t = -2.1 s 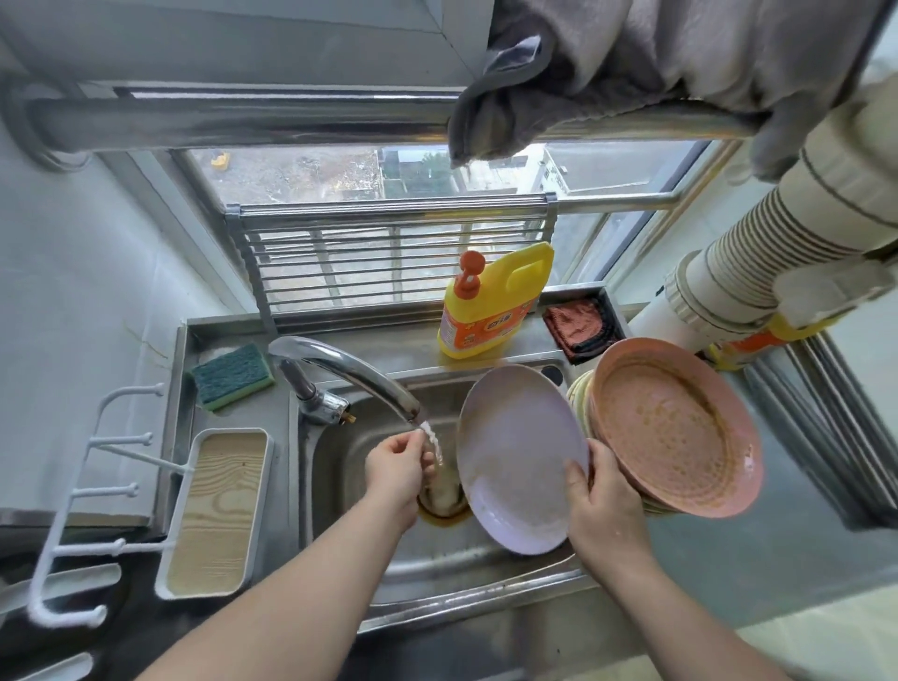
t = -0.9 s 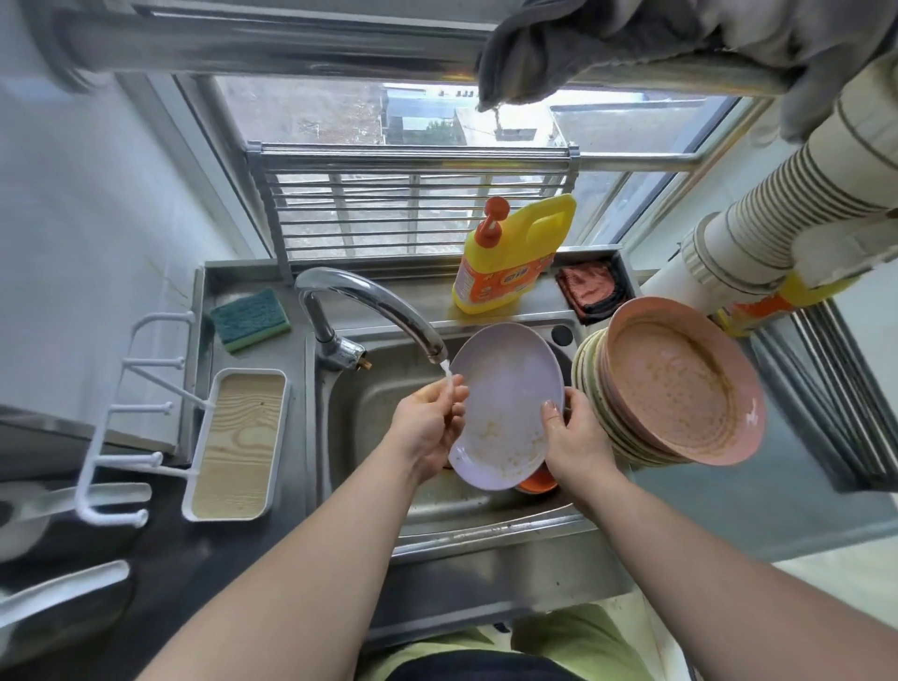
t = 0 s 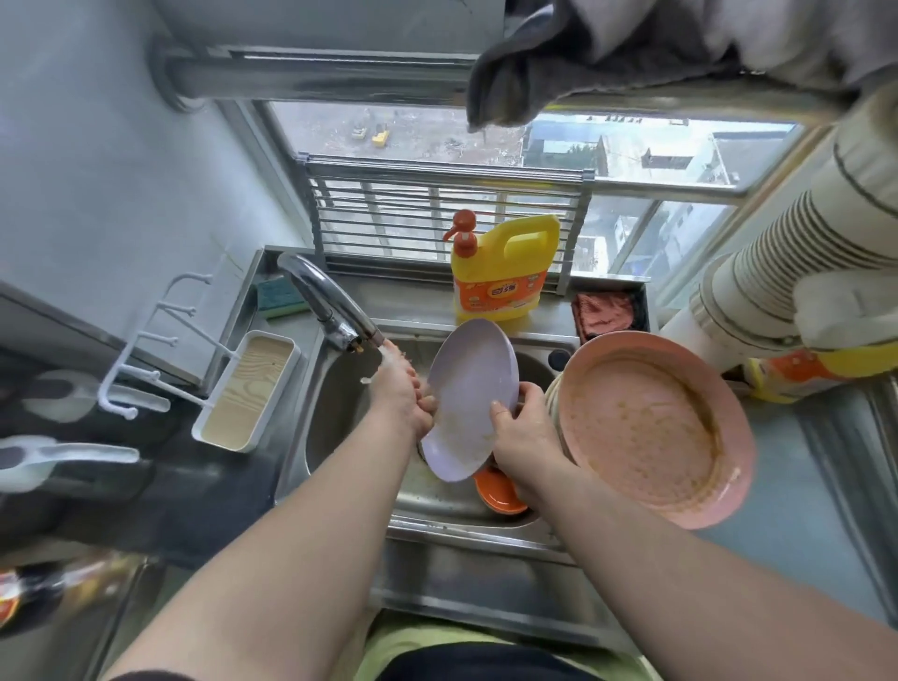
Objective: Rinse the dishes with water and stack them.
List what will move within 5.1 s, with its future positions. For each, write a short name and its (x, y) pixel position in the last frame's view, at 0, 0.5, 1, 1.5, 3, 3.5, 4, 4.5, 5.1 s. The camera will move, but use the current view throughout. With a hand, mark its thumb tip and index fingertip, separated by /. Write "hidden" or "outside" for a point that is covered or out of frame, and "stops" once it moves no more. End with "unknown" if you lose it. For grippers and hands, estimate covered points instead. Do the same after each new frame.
lavender plate: (470, 400) (460, 400) (451, 396) (448, 399) (445, 438) (429, 427) (408, 398) (444, 397) (398, 433)
left hand: (388, 337)/(404, 373) (390, 332)/(398, 363) (436, 347)/(445, 362) (431, 342)/(416, 369) (428, 331)/(427, 370) (404, 372)/(411, 352) (332, 368)/(364, 391) (373, 389)/(400, 413) (344, 395)/(357, 394)
right hand: (493, 399)/(503, 386) (491, 401)/(499, 381) (490, 411)/(485, 388) (493, 423)/(494, 405) (496, 444)/(489, 441) (505, 444)/(484, 444) (496, 384)/(480, 400) (491, 343)/(489, 341) (441, 449)/(441, 445)

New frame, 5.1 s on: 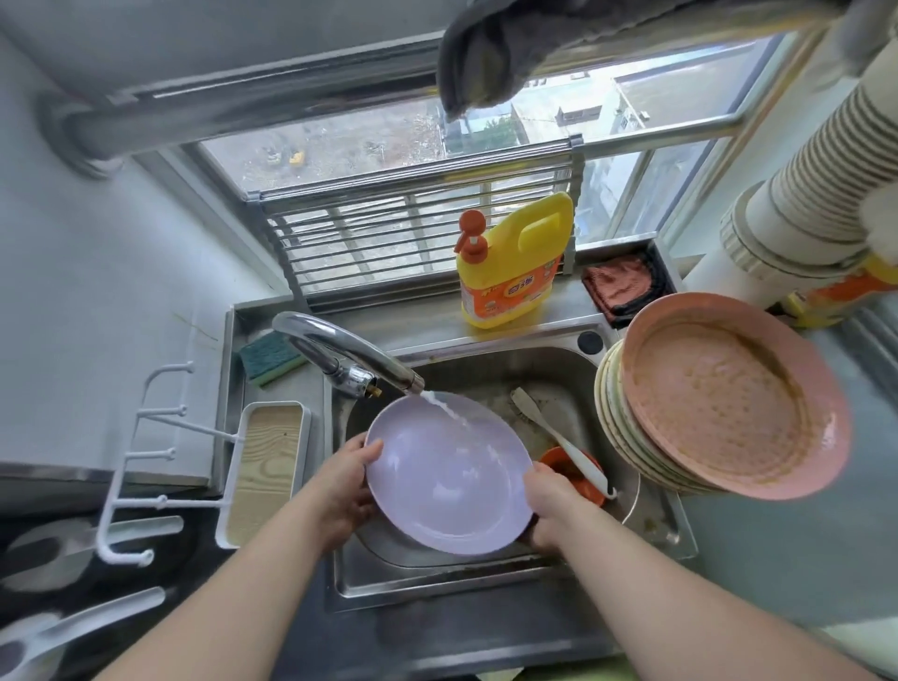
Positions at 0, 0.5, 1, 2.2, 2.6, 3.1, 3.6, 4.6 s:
lavender plate: (449, 472) (484, 431) (474, 472) (466, 444) (479, 452) (440, 454) (490, 461) (491, 446)
left hand: (380, 449)/(392, 444) (420, 454)/(423, 455) (410, 487)/(421, 490) (410, 485)/(415, 455) (415, 509)/(426, 467) (366, 462)/(407, 474) (406, 445)/(417, 460) (434, 388)/(449, 383)
right hand: (499, 475)/(496, 469) (552, 388)/(538, 381) (545, 437)/(532, 449) (530, 428)/(525, 402) (544, 411)/(526, 407) (489, 408)/(488, 420) (563, 440)/(553, 449) (533, 445)/(523, 457)

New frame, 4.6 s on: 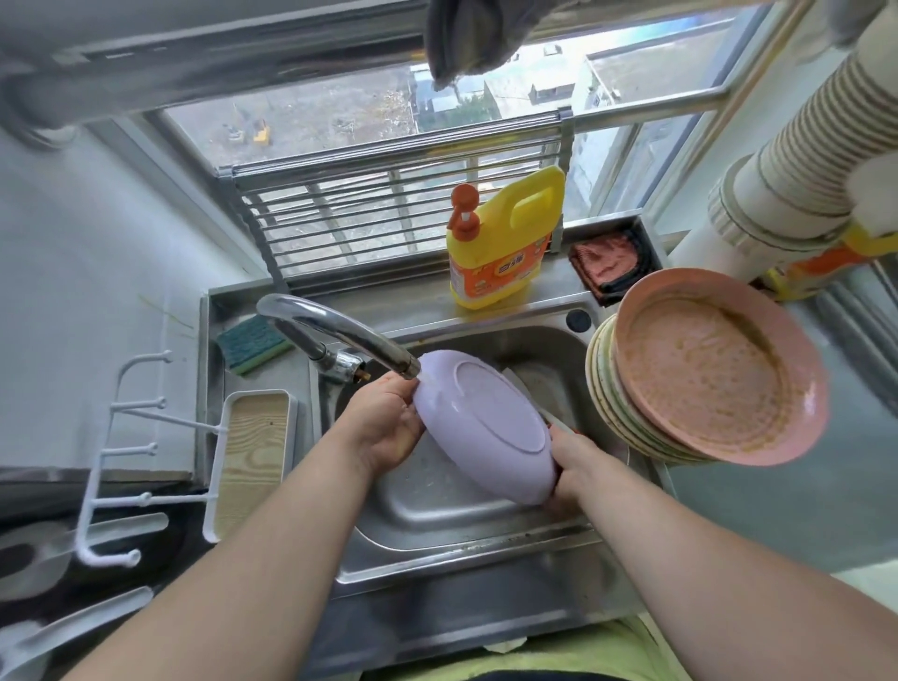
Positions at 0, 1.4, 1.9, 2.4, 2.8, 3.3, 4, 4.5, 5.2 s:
lavender plate: (484, 427) (482, 440) (420, 441) (478, 434) (478, 451) (416, 426) (506, 421) (436, 441) (481, 415)
left hand: (427, 370)/(440, 365) (419, 437)/(435, 448) (388, 459)/(387, 464) (406, 450)/(421, 450) (398, 416)/(444, 435) (337, 390)/(362, 382) (451, 433)/(481, 450) (356, 393)/(374, 404) (453, 453)/(459, 440)
right hand: (525, 424)/(514, 436) (557, 401)/(537, 405) (509, 406)/(485, 393) (557, 384)/(562, 416) (567, 399)/(555, 426) (497, 413)/(485, 404) (546, 339)/(539, 346) (519, 441)/(517, 445) (506, 322)/(512, 332)

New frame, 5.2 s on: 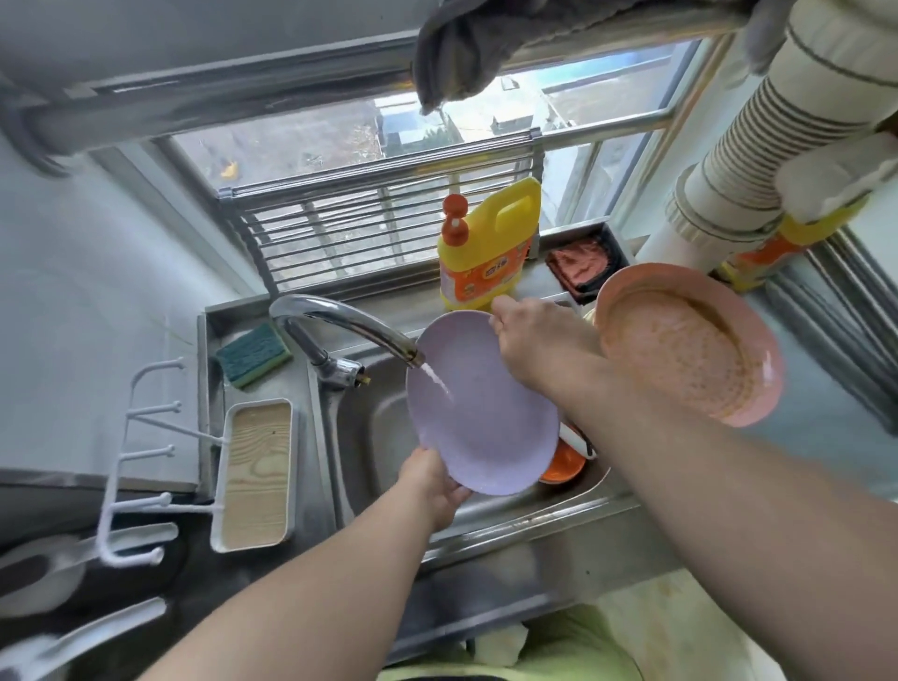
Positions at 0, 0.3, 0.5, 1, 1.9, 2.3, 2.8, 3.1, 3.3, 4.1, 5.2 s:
lavender plate: (481, 403) (488, 427) (458, 443) (417, 452) (796, 370) (885, 449) (830, 406) (819, 399) stops
pink plate: (689, 345) (689, 345) (689, 345) (689, 345) (689, 345) (689, 345) (689, 345) (689, 345) (689, 345) (565, 401) (461, 403)
left hand: (454, 446)/(459, 434) (441, 463)/(442, 464) (387, 427)/(395, 439) (351, 444)/(361, 462) (712, 413)/(713, 397) (845, 425)/(837, 431) (786, 434)/(779, 409) (844, 443)/(834, 456) (817, 378)/(828, 392) (484, 407)/(497, 418) (393, 449)/(397, 434)
right hand: (498, 314)/(505, 324) (557, 379)/(555, 378) (544, 451)/(537, 451) (503, 465)/(508, 465) outside outside outside outside (839, 336)/(819, 355) (648, 365)/(654, 368) (532, 362)/(520, 348)

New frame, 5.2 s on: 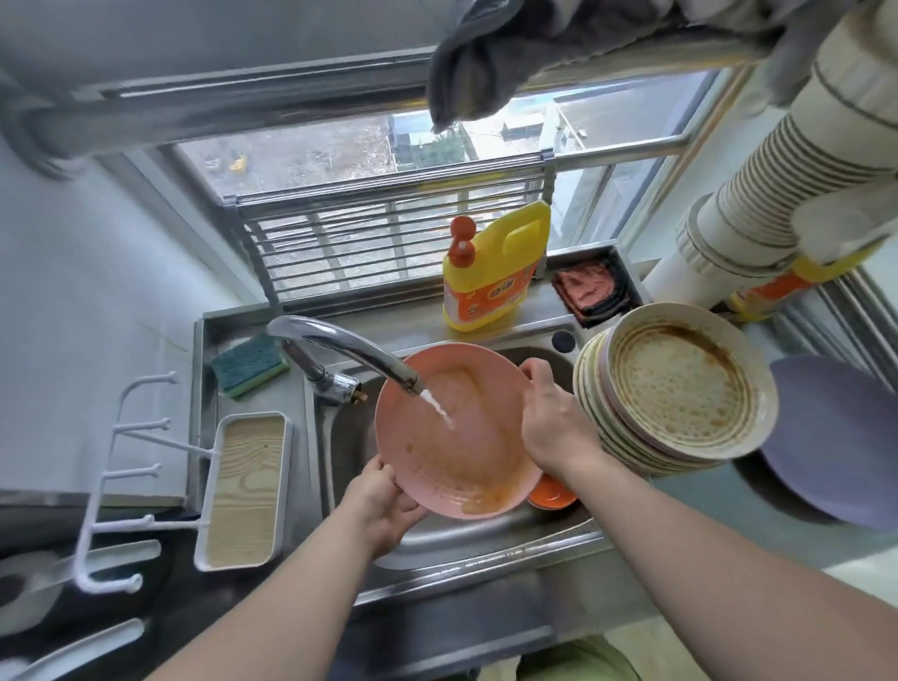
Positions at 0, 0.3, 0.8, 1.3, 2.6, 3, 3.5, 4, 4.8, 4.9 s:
pink plate: (459, 430) (495, 441) (443, 468) (469, 446) (451, 461) (457, 454) (409, 450) (446, 440) (396, 400) (403, 398)
left hand: (387, 471)/(392, 454) (458, 461)/(464, 471) (365, 441)/(381, 434) (402, 464)/(418, 471) (378, 495)/(397, 489) (386, 470)/(408, 468) (328, 443)/(332, 415) (362, 463)/(376, 457) (298, 411)/(322, 409) (315, 416)/(337, 415)
right hand: (533, 390)/(522, 375) (545, 371)/(542, 374) (508, 468)/(505, 466) (536, 399)/(528, 387) (532, 431)/(521, 429) (523, 420)/(523, 429) (470, 424)/(471, 422) (513, 374)/(501, 372) (462, 386)/(471, 375) (479, 369)/(480, 366)

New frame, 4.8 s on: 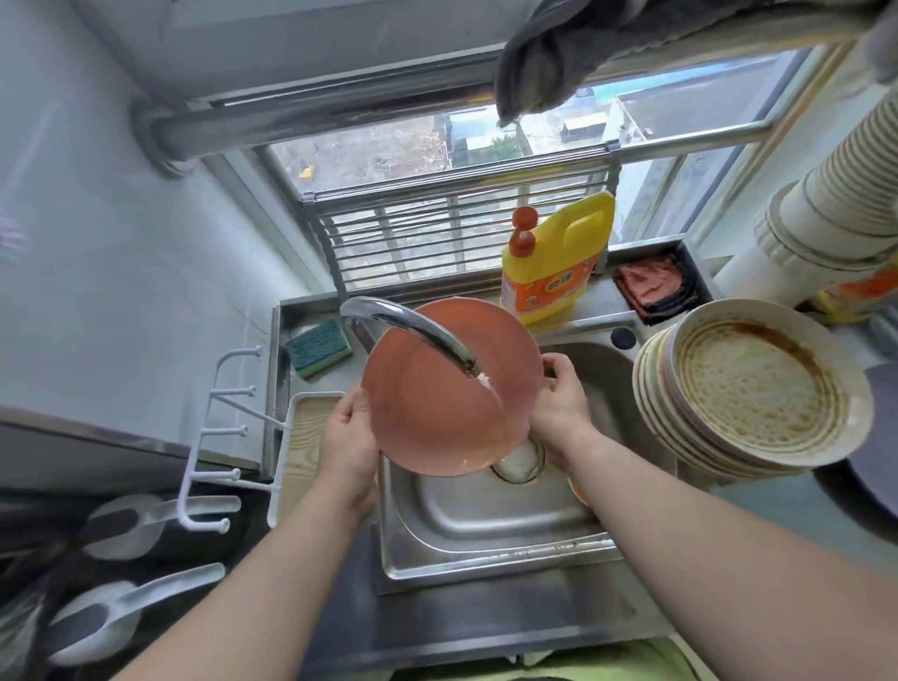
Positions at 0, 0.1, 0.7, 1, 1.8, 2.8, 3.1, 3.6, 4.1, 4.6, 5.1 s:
pink plate: (453, 385) (460, 383) (556, 394) (564, 428) (485, 459) (493, 397) (445, 422) (497, 449) (549, 410) (497, 395) (493, 428)
left hand: (363, 389)/(384, 389) (377, 395)/(398, 396) (486, 412)/(507, 420) (507, 417)/(524, 431) (401, 440)/(415, 433) (405, 372)/(433, 375) (394, 372)/(405, 359) (420, 438)/(446, 429) (487, 394)/(504, 405) (451, 357)/(448, 341) (419, 405)/(440, 389)
right hand: (518, 375)/(527, 364) (536, 358)/(537, 355) (634, 345)/(619, 327) (643, 373)/(636, 375) (566, 412)/(568, 432) (577, 374)/(571, 382) (506, 405)/(493, 417) (555, 437)/(550, 443) (606, 365)/(595, 340) (540, 433)/(543, 413) (547, 400)/(546, 400)

